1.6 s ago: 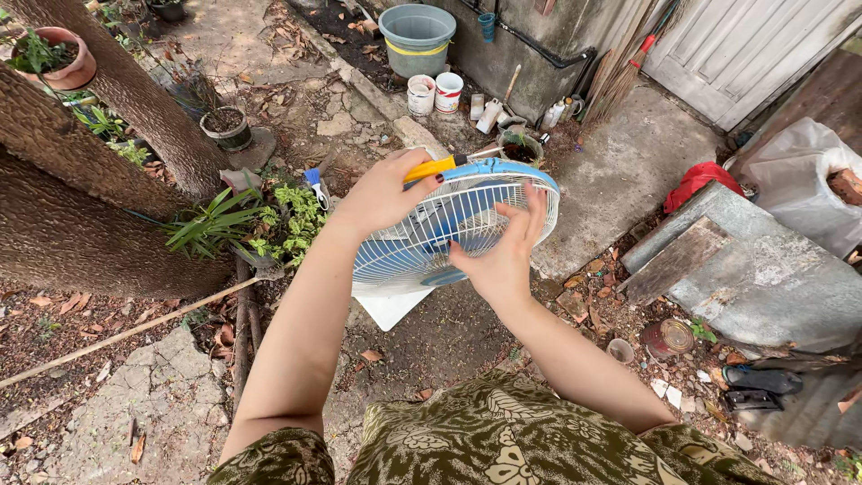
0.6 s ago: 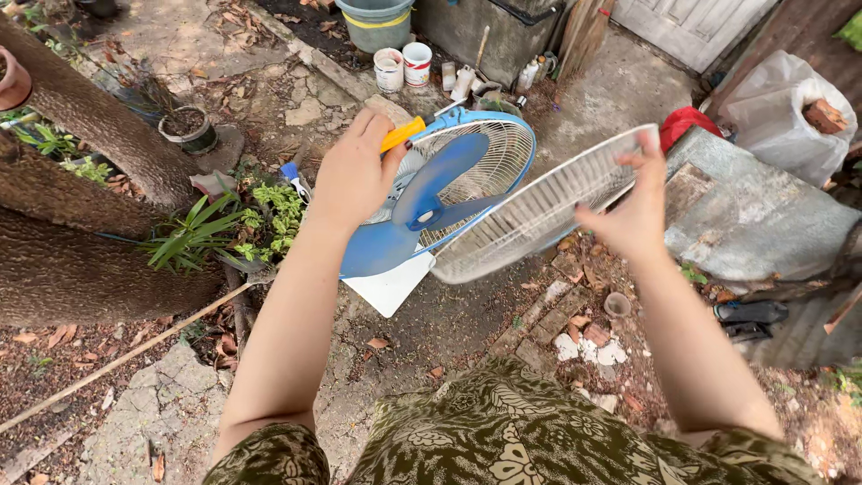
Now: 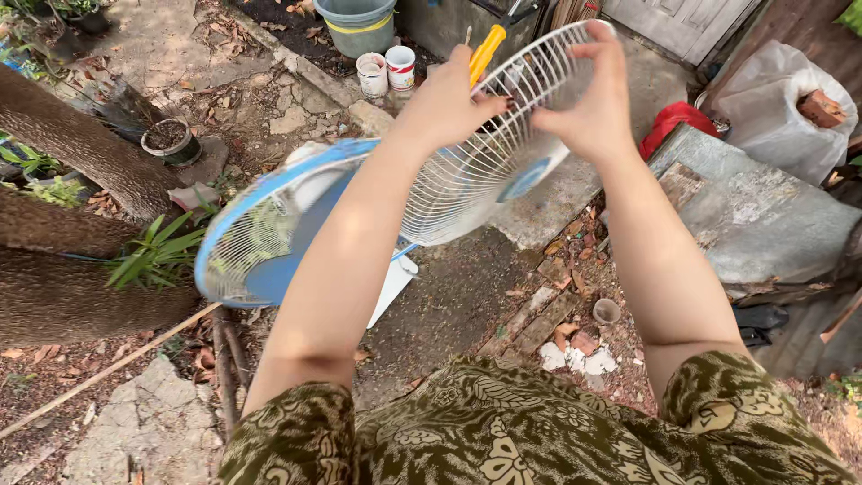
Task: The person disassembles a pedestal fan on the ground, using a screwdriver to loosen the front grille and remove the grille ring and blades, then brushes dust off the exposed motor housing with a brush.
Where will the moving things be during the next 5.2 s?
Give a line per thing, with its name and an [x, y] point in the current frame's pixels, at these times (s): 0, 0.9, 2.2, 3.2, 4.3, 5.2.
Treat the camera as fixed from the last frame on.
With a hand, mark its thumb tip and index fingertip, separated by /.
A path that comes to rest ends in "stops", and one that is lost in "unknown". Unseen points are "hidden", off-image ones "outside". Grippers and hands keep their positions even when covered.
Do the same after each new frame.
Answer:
white wire front grille: [505, 141] [516, 120] [456, 99] [471, 80] [455, 164] [449, 176]
yellow-handled screwdriver: [485, 54] [515, 69] [402, 138] [393, 112] [415, 189] [440, 185]
left hand: [499, 94]/[471, 72] [522, 88]/[516, 85] [409, 124]/[408, 130] [406, 101]/[401, 105] [422, 185]/[417, 183] [439, 179]/[435, 184]
right hand: [542, 110]/[579, 59] [535, 93]/[535, 89] [512, 77]/[507, 78] [522, 47]/[511, 39] [506, 152]/[504, 162] [473, 185]/[474, 181]

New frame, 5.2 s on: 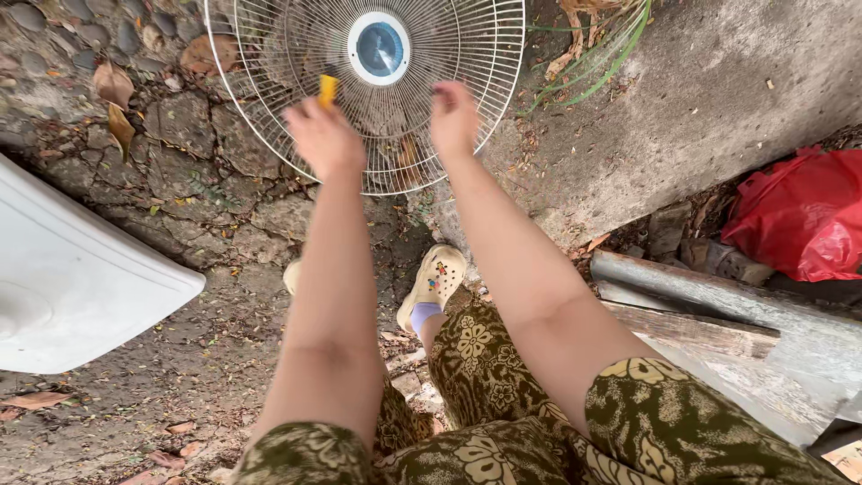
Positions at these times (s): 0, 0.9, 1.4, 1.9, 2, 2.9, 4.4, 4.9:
yellow-handled screwdriver: [327, 90] [479, 202] [410, 158] [363, 121] stops
left hand: [326, 80]/[310, 81] [337, 240]/[335, 223] [352, 209]/[358, 197] [358, 180]/[359, 154] [343, 189]/[343, 159] unknown
right hand: [438, 87]/[445, 71] [450, 166]/[453, 152] [399, 148]/[411, 128] [441, 159]/[436, 126] [448, 158]/[444, 117] unknown

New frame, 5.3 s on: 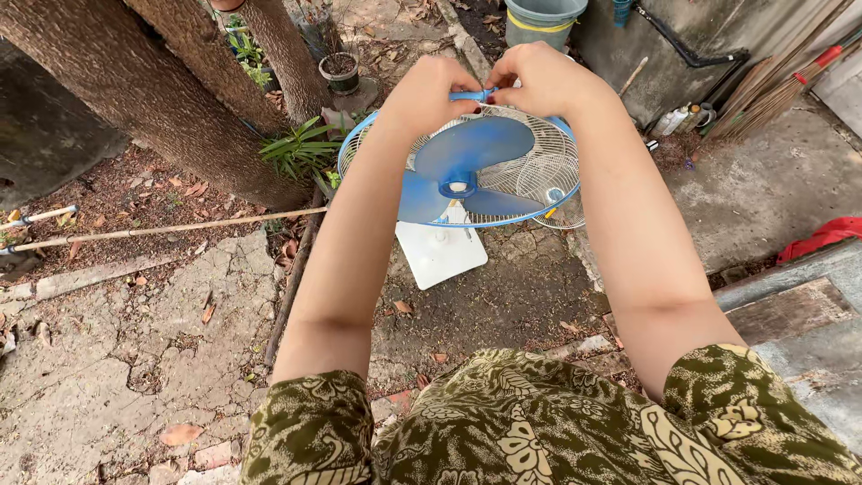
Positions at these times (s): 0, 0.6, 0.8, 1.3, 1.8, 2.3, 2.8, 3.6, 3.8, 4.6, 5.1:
blue plastic grille ring: [461, 162] [454, 161] [465, 167] [473, 180] [531, 261] [649, 222] [630, 167] [553, 178] [542, 180] [530, 194] [530, 194]
left hand: [472, 111]/[476, 88] [463, 105]/[464, 94] [457, 99]/[459, 91] [483, 137]/[479, 125] [563, 184]/[569, 181] [600, 148]/[606, 138] [556, 132]/[560, 128] [516, 169]/[509, 167] [510, 175]/[503, 170] [515, 175]/[504, 170] [511, 86]/[504, 85]
right hand: [497, 105]/[493, 84] [491, 118]/[490, 97] [484, 118]/[485, 97] [504, 143]/[502, 119] [620, 217]/[607, 203] [749, 236]/[756, 229] [726, 199]/[729, 194] [601, 188]/[602, 180] [584, 194]/[584, 183] [587, 174]/[585, 174] [577, 100]/[572, 98]

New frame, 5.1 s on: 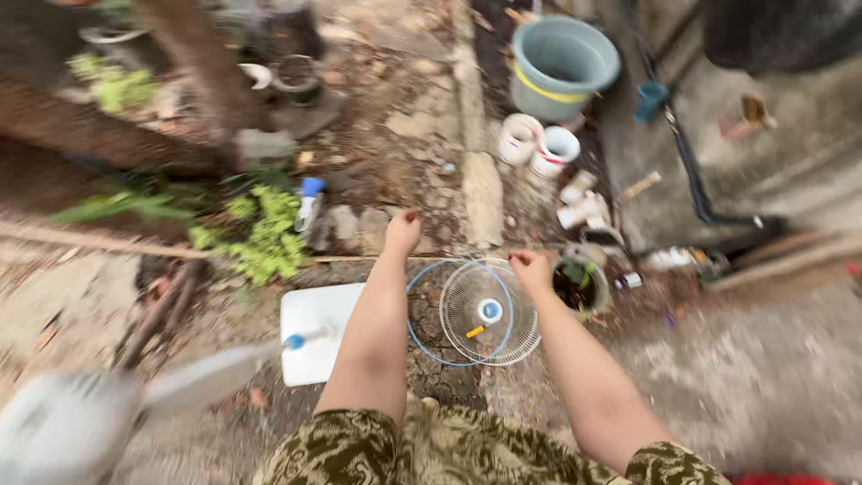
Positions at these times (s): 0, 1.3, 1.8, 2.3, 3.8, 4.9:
pedestal fan with blue blades: [121, 411] outside outside [46, 444] [97, 409] [128, 360]
small white blade cap nut: outside outside outside outside outside [78, 434]
left hand: [420, 214]/[417, 206] outside outside outside [113, 399]/[104, 376] [136, 346]/[109, 319]
right hand: [509, 255]/[505, 249] outside [123, 394]/[62, 373] [157, 346]/[99, 323] [150, 416]/[160, 414] [177, 351]/[194, 363]

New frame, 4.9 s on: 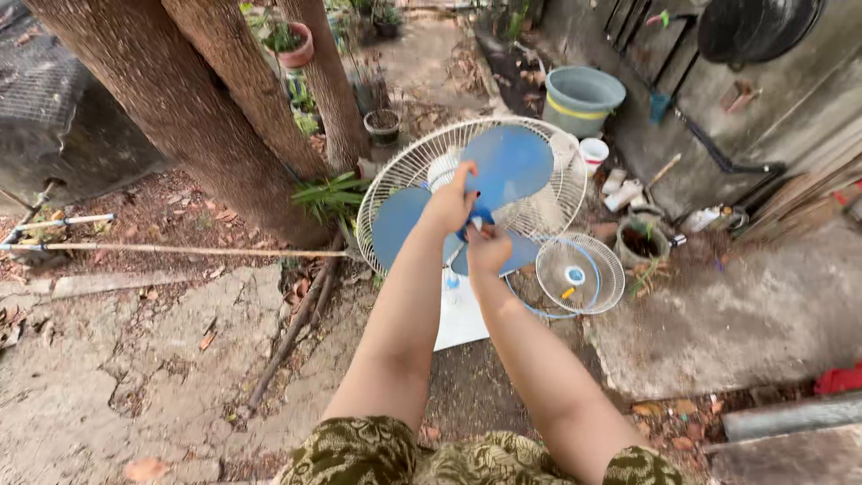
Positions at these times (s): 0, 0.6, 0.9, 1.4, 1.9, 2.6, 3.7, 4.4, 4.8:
pedestal fan with blue blades: [471, 202] [477, 199] [478, 200] [491, 198] [495, 202] [491, 204] [481, 210] stops
small white blade cap nut: [477, 224] [477, 218] [480, 223] [496, 217] [499, 222] [492, 223] [480, 229] stops
left hand: [475, 194]/[472, 170] [472, 192]/[466, 169] [477, 195]/[474, 173] [491, 211]/[486, 173] [492, 216]/[480, 187] [485, 218]/[472, 187] [468, 219]/[457, 190] [471, 214]/[465, 184] [472, 215]/[469, 184]
right hand: [469, 218]/[479, 226] [474, 224]/[484, 219] [486, 217]/[491, 221] [494, 213]/[505, 221] [502, 223]/[509, 224] [496, 218]/[503, 225] [494, 227]/[485, 233] [489, 238]/[492, 230] [486, 237]/[489, 226]

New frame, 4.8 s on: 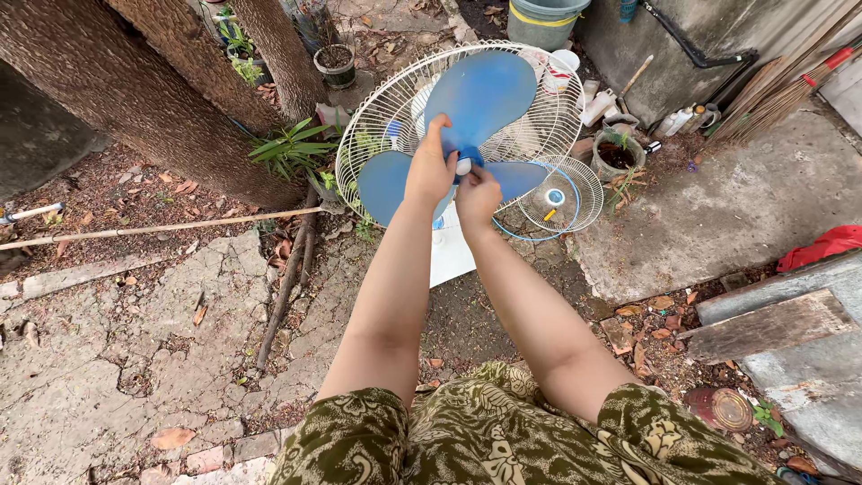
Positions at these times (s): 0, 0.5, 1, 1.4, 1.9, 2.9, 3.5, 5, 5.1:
pedestal fan with blue blades: [462, 148] [459, 151] [455, 153] [460, 155] [463, 159] [464, 160] [464, 164] [473, 167] [473, 167]
small white blade cap nut: [463, 167] [460, 170] [464, 174] [465, 176] [466, 181] [468, 182] [468, 186] [477, 189] [477, 189]
left hand: [454, 155]/[447, 121] [443, 161]/[410, 125] [455, 170]/[440, 170] [457, 172]/[442, 180] [459, 178]/[441, 184] [461, 178]/[443, 186] [460, 182]/[447, 185] [465, 207]/[467, 194] [465, 208]/[467, 194]
right hand: [470, 175]/[473, 163] [457, 175]/[471, 166] [462, 171]/[466, 171] [473, 181]/[476, 168] [472, 192]/[478, 175] [471, 191]/[478, 180] [469, 194]/[476, 182] [476, 191]/[484, 184] [472, 191]/[484, 185]

